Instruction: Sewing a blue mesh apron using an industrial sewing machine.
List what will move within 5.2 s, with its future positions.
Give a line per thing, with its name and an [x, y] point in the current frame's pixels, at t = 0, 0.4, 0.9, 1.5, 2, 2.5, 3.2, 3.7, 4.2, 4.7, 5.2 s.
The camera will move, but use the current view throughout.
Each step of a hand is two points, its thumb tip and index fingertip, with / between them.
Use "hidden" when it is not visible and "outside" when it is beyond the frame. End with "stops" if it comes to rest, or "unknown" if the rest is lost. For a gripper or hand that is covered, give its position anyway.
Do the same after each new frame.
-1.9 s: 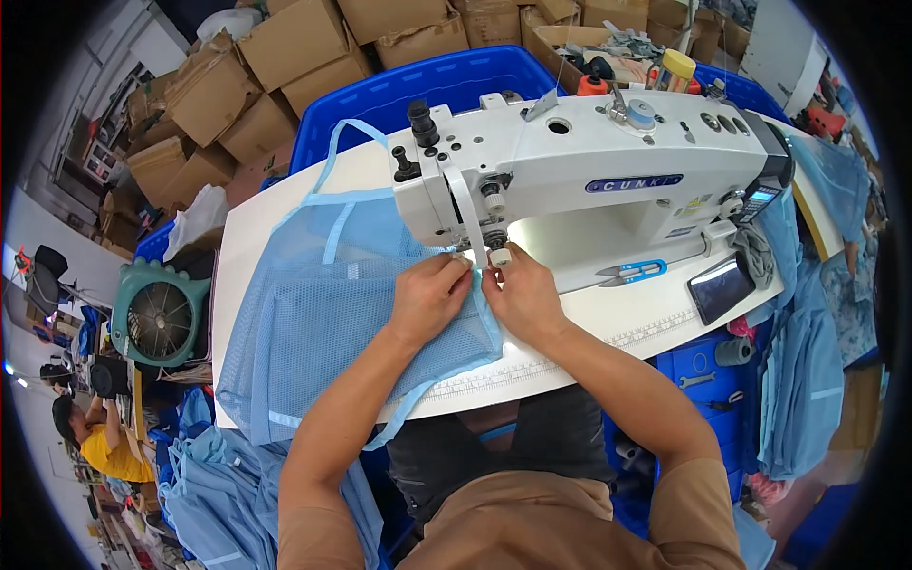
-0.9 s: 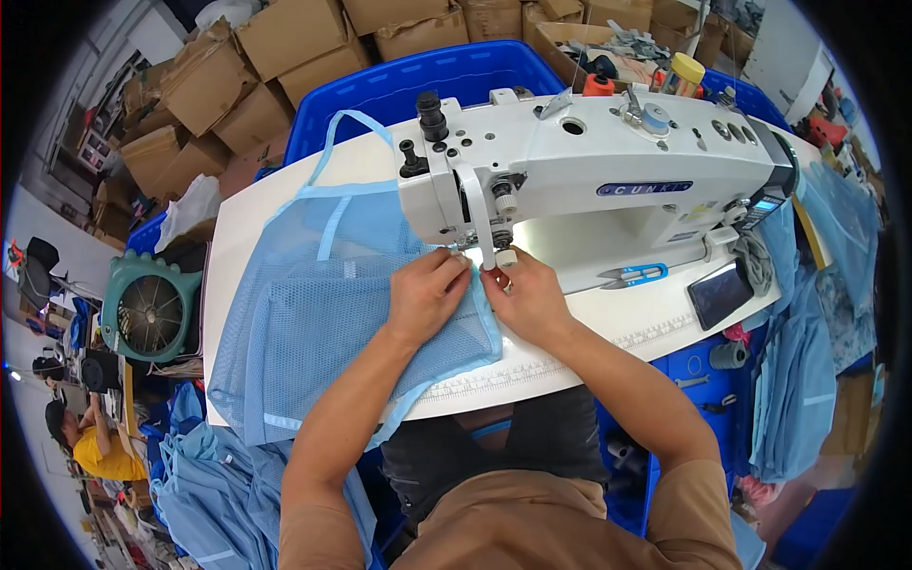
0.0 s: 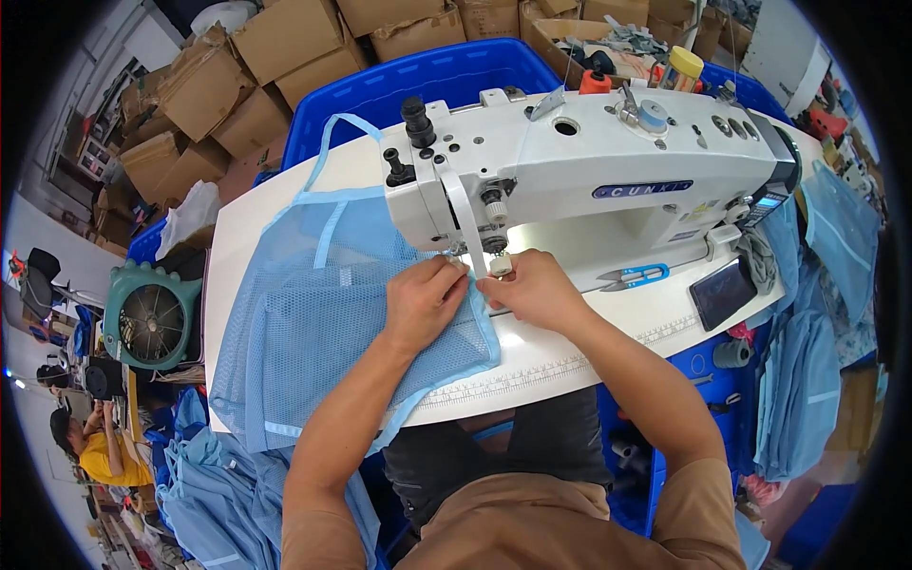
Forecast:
right hand: [480, 286]/[493, 295] [486, 286]/[489, 292] [488, 290]/[489, 306] [499, 272]/[493, 264] [485, 279]/[494, 273] [489, 278]/[498, 276] [487, 280]/[498, 274] [484, 282]/[487, 272] [489, 269]/[495, 268] [488, 274]/[488, 272] [480, 282]/[484, 274]

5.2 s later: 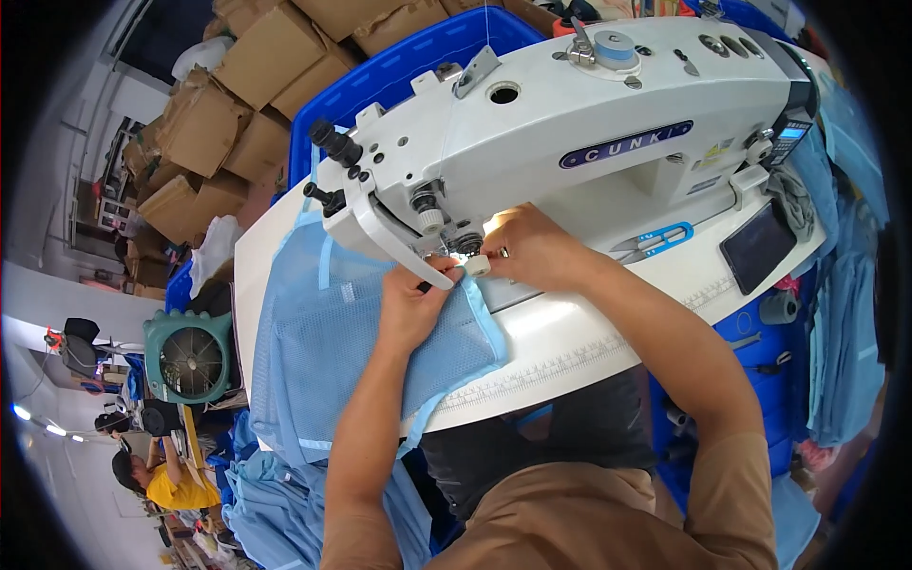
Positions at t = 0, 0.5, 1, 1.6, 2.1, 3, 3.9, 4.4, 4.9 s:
left hand: [457, 274]/[451, 263] [448, 279]/[440, 269] [436, 270]/[431, 273] [429, 268]/[423, 273] [438, 271]/[436, 273] [453, 271]/[442, 263] [453, 266]/[449, 266] stops

